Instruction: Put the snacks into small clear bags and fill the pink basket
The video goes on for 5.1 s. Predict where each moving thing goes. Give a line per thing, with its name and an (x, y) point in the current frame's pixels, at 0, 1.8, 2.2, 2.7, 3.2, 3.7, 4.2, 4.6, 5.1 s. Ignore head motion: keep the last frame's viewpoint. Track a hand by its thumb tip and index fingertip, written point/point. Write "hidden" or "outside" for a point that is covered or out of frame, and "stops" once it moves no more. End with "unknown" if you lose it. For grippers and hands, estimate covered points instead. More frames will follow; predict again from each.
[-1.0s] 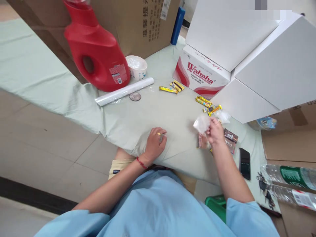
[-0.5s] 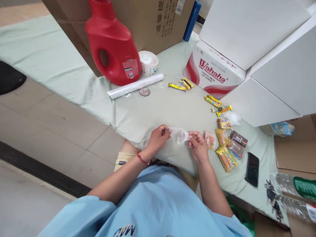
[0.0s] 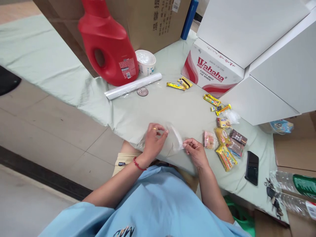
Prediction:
clear plastic film sheet: (174, 140) (197, 140) (189, 132) (191, 135) (192, 134) (181, 131) (188, 127) (184, 127) (174, 135)
left hand: (168, 131)/(165, 130) (186, 152)/(189, 146) (175, 134)/(171, 133) (178, 131)/(176, 124) (182, 128)/(177, 129) (156, 110)/(153, 113) (184, 128)/(178, 129) (172, 128)/(171, 127) (154, 136)/(153, 138)
right hand: (183, 144)/(184, 144) (193, 136)/(193, 138) (197, 135)/(198, 139) (197, 136)/(198, 140) (206, 137)/(206, 141) (206, 141)/(204, 143) (187, 146)/(186, 145) (200, 144)/(202, 140) (190, 120)/(190, 123)

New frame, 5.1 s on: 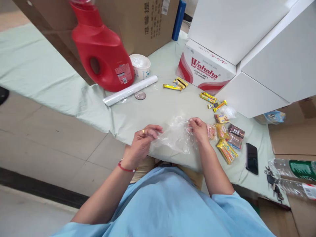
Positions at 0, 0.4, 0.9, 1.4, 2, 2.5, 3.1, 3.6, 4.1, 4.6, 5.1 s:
clear plastic film sheet: (175, 135) (176, 137) (184, 138) (178, 133) (187, 129) (210, 130) (209, 127) (189, 121) (189, 124) (179, 125) (181, 123)
left hand: (157, 138)/(156, 140) (157, 134)/(153, 123) (175, 122)/(172, 126) (157, 114)/(155, 111) (171, 123)/(168, 126) (185, 134)/(181, 136) (194, 138)/(195, 139) (169, 124)/(167, 128) (170, 129)/(180, 126) (164, 129)/(166, 128) (158, 121)/(160, 117)
right hand: (189, 119)/(189, 121) (195, 124)/(195, 127) (204, 133)/(203, 136) (200, 134)/(199, 136) (204, 138)/(203, 141) (197, 140)/(196, 142) (192, 141)/(192, 142) (195, 137)/(196, 140) (184, 139)/(184, 141) (196, 132)/(192, 134) (159, 144)/(157, 132)

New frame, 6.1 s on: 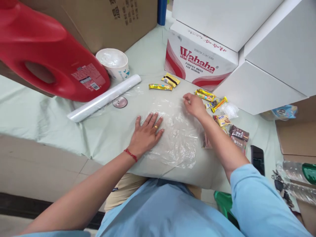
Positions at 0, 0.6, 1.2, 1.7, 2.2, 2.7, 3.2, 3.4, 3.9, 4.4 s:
clear plastic film sheet: (177, 132) (173, 133) (172, 142) stops
yellow snack packet with black stripe: (171, 80) (171, 80) (178, 86) (174, 106) (168, 133) stops
small yellow and blue candy stick: (209, 105) (209, 105) (209, 105) (209, 105) (209, 105) (209, 105) (209, 105) (209, 105) (192, 115) (170, 129)
yellow-orange snack bar: (219, 104) (219, 104) (219, 104) (219, 104) (219, 104) (224, 101) (221, 101) (219, 105) (217, 111) (217, 111)
right hand: (185, 100)/(182, 97) (189, 92)/(189, 93) (180, 88)/(180, 84) (179, 112)/(181, 101) (171, 137)/(168, 127) (214, 104)/(218, 102) (219, 107)/(224, 102) (221, 109)/(222, 103) (203, 105)/(202, 102) (168, 136)/(167, 124)

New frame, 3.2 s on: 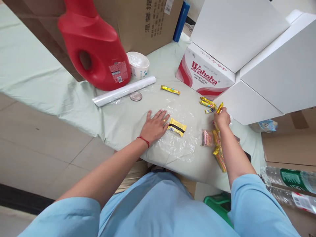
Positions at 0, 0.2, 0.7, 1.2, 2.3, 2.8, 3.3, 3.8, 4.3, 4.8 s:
clear plastic film sheet: (179, 135) (179, 135) (179, 135) (179, 135) (179, 135) (179, 135) (171, 133) (175, 121) (174, 122) (181, 125)
small yellow and blue candy stick: (209, 111) (209, 111) (194, 117) (176, 125) (174, 124) (177, 126) (177, 126) (177, 126) (177, 126) hidden
right hand: (217, 114)/(221, 110) (218, 116)/(219, 111) (204, 110)/(203, 108) (174, 131)/(173, 120) (176, 128)/(174, 123) (181, 148)/(179, 141) (184, 149)/(181, 149) (191, 126)/(189, 126) (191, 123)/(189, 124) (189, 109)/(189, 108)

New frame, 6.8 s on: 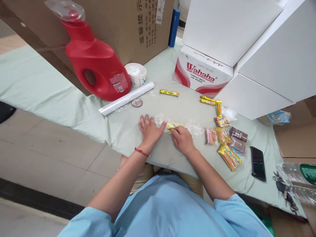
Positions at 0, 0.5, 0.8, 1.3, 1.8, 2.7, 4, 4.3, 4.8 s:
clear plastic film sheet: (179, 126) (186, 129) (183, 128) (183, 131) (184, 128) hidden (201, 130) stops
yellow snack packet with black stripe: (174, 127) (173, 122) (177, 123) (174, 123) (174, 122) hidden (201, 130) stops
folded clear plastic sheet: hidden hidden hidden hidden hidden hidden (228, 111) (227, 113) (244, 105)
left hand: (164, 122)/(156, 120) (180, 130)/(182, 127) (180, 136)/(183, 127) (179, 139)/(184, 129) (178, 139)/(185, 130) (168, 150)/(172, 143) stops
right hand: (173, 134)/(169, 132) (173, 138)/(169, 132) (191, 135)/(187, 133) (202, 137)/(201, 143) (195, 129)/(198, 132) (173, 124)/(172, 122) (231, 110)/(230, 108) (231, 115)/(230, 114) (245, 112)/(242, 110)

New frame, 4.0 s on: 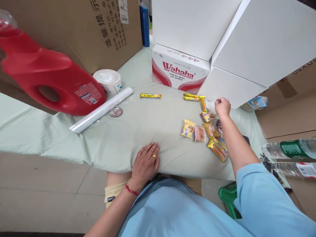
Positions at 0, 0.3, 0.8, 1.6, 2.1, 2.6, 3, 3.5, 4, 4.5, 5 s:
folded clear plastic sheet: (211, 105) (212, 106) (225, 97) (181, 144) (166, 150) (163, 153) (159, 151) (167, 149) (168, 155) (166, 155) (168, 145)
left hand: (156, 155)/(162, 146) (156, 155)/(162, 146) (156, 155)/(161, 147) (172, 157)/(169, 148) (158, 150)/(158, 151) (151, 145)/(151, 149) (154, 146)/(152, 151) (158, 149)/(156, 149) (168, 157)/(165, 163) (165, 154)/(163, 161) (154, 152)/(154, 157)
right hand: (214, 104)/(213, 102) (216, 108)/(214, 107) (227, 103)/(224, 102) (185, 141)/(185, 140) (177, 148)/(176, 145) (176, 154)/(176, 152) (165, 162)/(163, 158) (168, 154)/(169, 157) (167, 157)/(171, 159) (164, 164)/(168, 159) (181, 149)/(184, 147)

